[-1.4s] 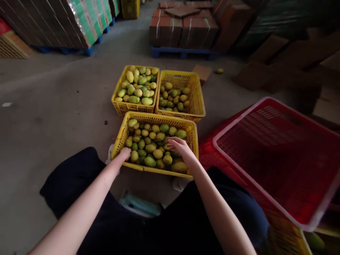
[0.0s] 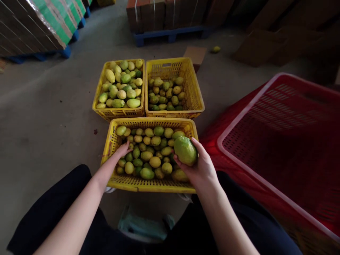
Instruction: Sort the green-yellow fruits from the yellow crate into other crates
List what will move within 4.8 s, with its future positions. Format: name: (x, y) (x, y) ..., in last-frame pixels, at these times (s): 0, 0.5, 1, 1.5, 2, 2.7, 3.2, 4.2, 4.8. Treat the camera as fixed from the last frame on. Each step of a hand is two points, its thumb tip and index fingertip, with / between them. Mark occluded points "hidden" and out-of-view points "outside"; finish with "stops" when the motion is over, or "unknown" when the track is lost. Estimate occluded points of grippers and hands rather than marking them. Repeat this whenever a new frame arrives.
large green fruit: (185, 150) (179, 151) (188, 145) (147, 155) (151, 153) (160, 143) (167, 154) (158, 138) (152, 137)
small yellow-green fruit: hidden hidden (144, 122) (126, 148) (129, 152) (139, 141) (149, 141) (135, 138) (135, 133)
left hand: (134, 149)/(132, 143) (141, 134)/(138, 130) (139, 120)/(145, 125) (136, 160)/(128, 133) (137, 162)/(127, 141) (144, 147)/(140, 135) (149, 148)/(150, 133) (139, 153)/(133, 127) (128, 141)/(130, 127)
right hand: (189, 138)/(185, 139) (183, 138)/(178, 140) (198, 135)/(186, 136) (139, 167)/(157, 139) (144, 161)/(153, 141) (157, 148)/(161, 136) (168, 148)/(169, 142) (149, 147)/(171, 133) (159, 139)/(157, 131)

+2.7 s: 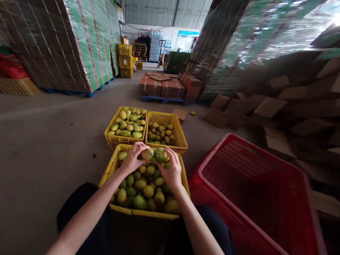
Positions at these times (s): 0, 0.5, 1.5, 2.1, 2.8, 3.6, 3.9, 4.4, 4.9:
large green fruit: (160, 155) (164, 164) (160, 151) (156, 151) (150, 159) (158, 152) (160, 150) (165, 152) (161, 152)
small yellow-green fruit: (147, 153) (153, 155) (146, 149) (145, 147) (139, 156) (139, 152) (136, 149) (140, 148) (145, 152)
left hand: (149, 159)/(149, 148) (154, 157)/(153, 151) (148, 158)/(145, 143) (141, 150)/(142, 144) (138, 144)/(144, 145) (136, 144)/(137, 145) (131, 143)/(135, 141) (133, 144)/(142, 139) (137, 144)/(141, 143)
right hand: (158, 159)/(162, 150) (165, 157)/(165, 158) (154, 156)/(167, 150) (161, 151)/(159, 149) (153, 151)/(149, 152) (162, 146)/(157, 146) (166, 145)/(160, 143) (172, 145)/(165, 142) (169, 145)/(161, 144)

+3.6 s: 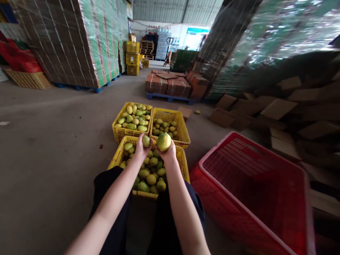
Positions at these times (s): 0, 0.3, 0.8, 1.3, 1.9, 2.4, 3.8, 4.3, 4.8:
large green fruit: (164, 142) (165, 140) (171, 142) (167, 141) (162, 151) (162, 158) (156, 152) (162, 151) (166, 149)
small yellow-green fruit: (146, 141) (144, 137) (148, 137) (152, 140) (138, 147) (143, 150) (144, 145) (139, 145) (135, 145)
left hand: (144, 134)/(145, 135) (140, 133)/(143, 130) (142, 133)/(150, 129) (145, 133)/(149, 132) (138, 134)/(138, 139) (143, 137)/(144, 144) (140, 137)/(146, 135) unknown
right hand: (167, 137)/(163, 136) (172, 136)/(166, 134) (177, 135)/(171, 133) (174, 136)/(167, 134) (167, 139)/(164, 142) (165, 142)/(163, 150) (162, 142)/(154, 142) (165, 144)/(160, 147) (161, 147)/(164, 150)

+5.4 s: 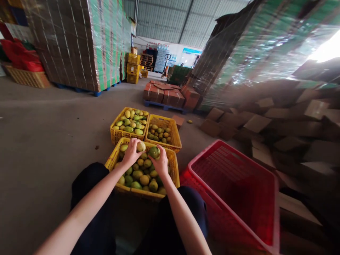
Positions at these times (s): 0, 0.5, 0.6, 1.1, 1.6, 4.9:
large green fruit: (154, 152) (154, 151) (154, 151) (154, 150) (152, 151) (152, 163)
small yellow-green fruit: (140, 147) (144, 149) (144, 148) (144, 144) (142, 149) (135, 168)
left hand: (147, 150)/(142, 143) (146, 152)/(146, 145) (147, 153)/(146, 145) (145, 145)/(142, 142) (144, 142)/(146, 144) (136, 162)/(137, 162)
right hand: (151, 155)/(157, 147) (149, 155)/(154, 147) (149, 154)/(154, 147) (153, 153)/(158, 148) (154, 149)/(153, 148) (151, 156)/(152, 161)

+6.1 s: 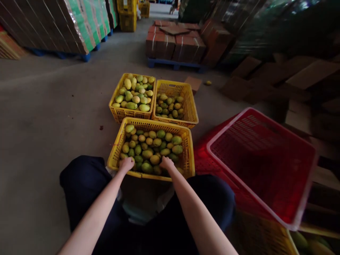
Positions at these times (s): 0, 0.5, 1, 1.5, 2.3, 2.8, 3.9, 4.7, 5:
large ridged yellow fruit: hidden hidden (148, 139) (180, 136) (179, 139) (174, 141) (173, 139) (163, 150) (167, 150)
oval yellow-green fruit: (130, 128) (130, 128) (130, 128) (130, 128) (130, 128) hidden (148, 130) (146, 145) (150, 146)
right hand: (158, 159)/(160, 157) (149, 161)/(151, 154) (146, 144)/(151, 142) (185, 131)/(180, 130) (184, 134)/(177, 134) (177, 133)/(172, 136) (166, 141)/(173, 131) (158, 153)/(168, 143) (159, 153)/(171, 142)

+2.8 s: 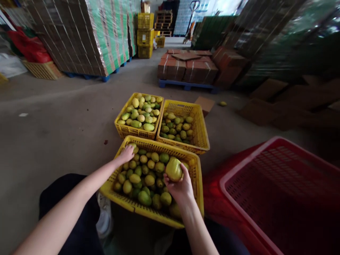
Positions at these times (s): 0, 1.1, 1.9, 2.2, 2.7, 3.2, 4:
large ridged yellow fruit: (174, 169) (168, 170) (157, 182) (162, 182) (163, 186) (169, 187) (160, 195)
oval yellow-green fruit: hidden (146, 152) (141, 170) (145, 172) (150, 161) (142, 162) (142, 180)
right hand: (178, 160)/(172, 163) (160, 172)/(170, 160) (151, 184)/(163, 175) (152, 184)/(167, 173) (166, 189)/(168, 178) (181, 180)/(165, 176) (168, 181)/(158, 181)

